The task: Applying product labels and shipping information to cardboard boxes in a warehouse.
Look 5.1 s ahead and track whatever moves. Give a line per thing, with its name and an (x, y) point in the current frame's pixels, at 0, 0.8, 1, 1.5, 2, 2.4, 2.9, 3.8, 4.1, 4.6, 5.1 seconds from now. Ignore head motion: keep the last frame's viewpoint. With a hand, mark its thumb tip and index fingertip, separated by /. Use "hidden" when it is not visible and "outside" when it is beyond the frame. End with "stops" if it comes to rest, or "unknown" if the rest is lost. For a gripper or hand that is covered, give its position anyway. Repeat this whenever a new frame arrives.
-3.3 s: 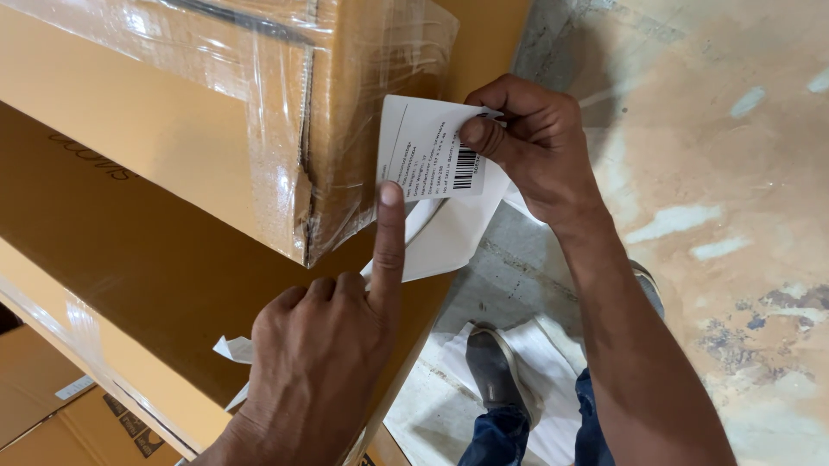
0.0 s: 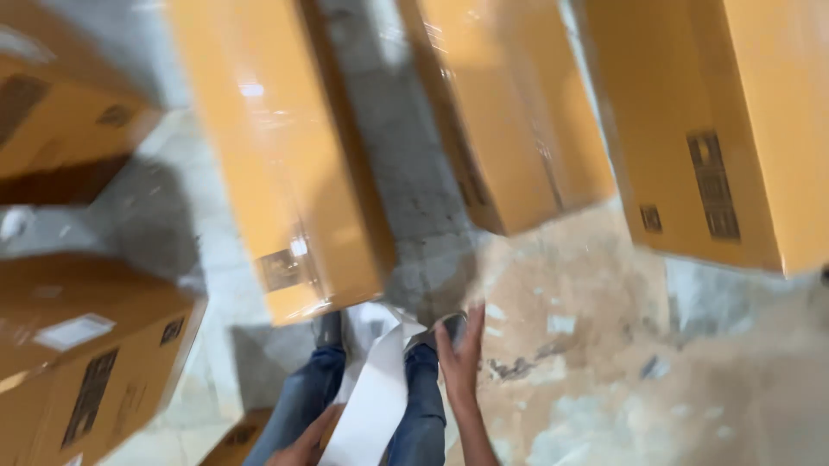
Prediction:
long white strip of barcode labels: hidden (102, 389) (50, 362) outside outside outside hidden hidden hidden outside outside
right hand: (438, 321)/(478, 300) (243, 414)/(278, 397) (205, 382)/(241, 358) outside outside unknown

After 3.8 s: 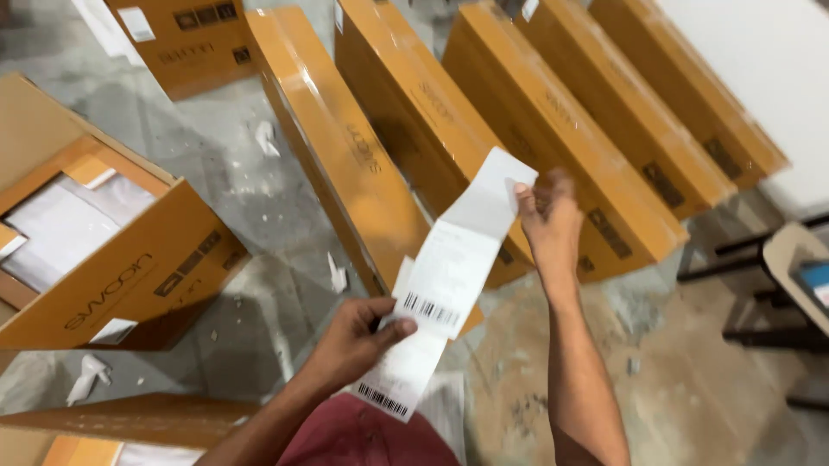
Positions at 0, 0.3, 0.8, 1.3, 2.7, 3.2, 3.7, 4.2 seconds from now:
long white strip of barcode labels: (443, 278) (397, 333) (388, 382) (385, 327) hidden hidden (301, 338) (341, 341)
white barcode label: hidden hidden hidden (595, 332) (448, 400) (421, 346) stops
left hand: (413, 331)/(418, 328) (409, 335)/(415, 323) (404, 376)/(400, 363) (374, 372)/(386, 356) unknown
right hand: (526, 190)/(538, 178) (435, 328)/(427, 309) (430, 357)/(435, 344) (565, 392)/(573, 385) (458, 403)/(458, 402) (423, 343)/(424, 341) stops

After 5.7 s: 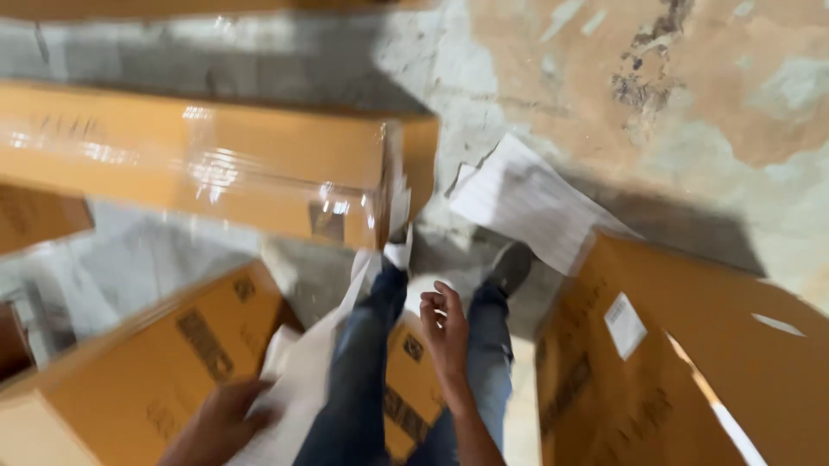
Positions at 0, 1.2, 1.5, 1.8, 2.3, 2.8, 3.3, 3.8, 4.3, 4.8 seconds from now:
long white strip of barcode labels: hidden hidden hidden hidden hidden hidden hidden outside (490, 376) (401, 170)
white barcode label: hidden hidden hidden hidden hidden hidden hidden hidden (427, 52) (379, 106)

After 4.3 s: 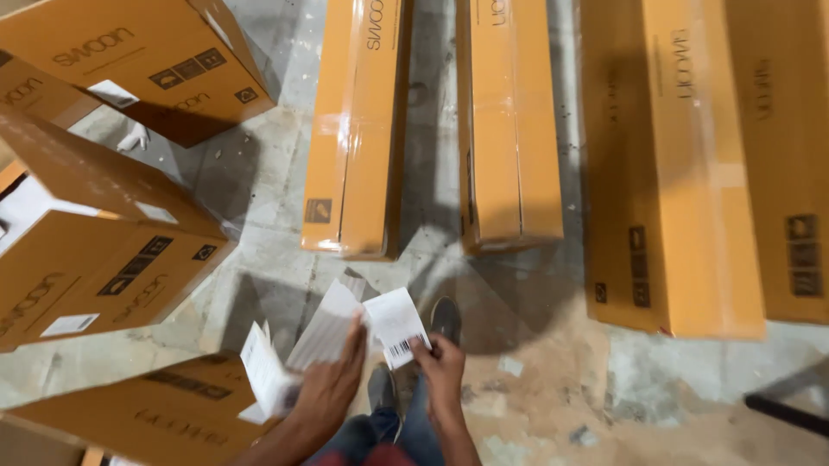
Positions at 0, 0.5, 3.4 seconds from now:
long white strip of barcode labels: (269, 373) (359, 286) hidden
white barcode label: (396, 326) (402, 250) (378, 245)
left hand: (341, 382)/(360, 337) (390, 303)/(404, 281) unknown
right hand: (415, 342)/(415, 341) (409, 243)/(408, 242) (389, 309)/(393, 291)

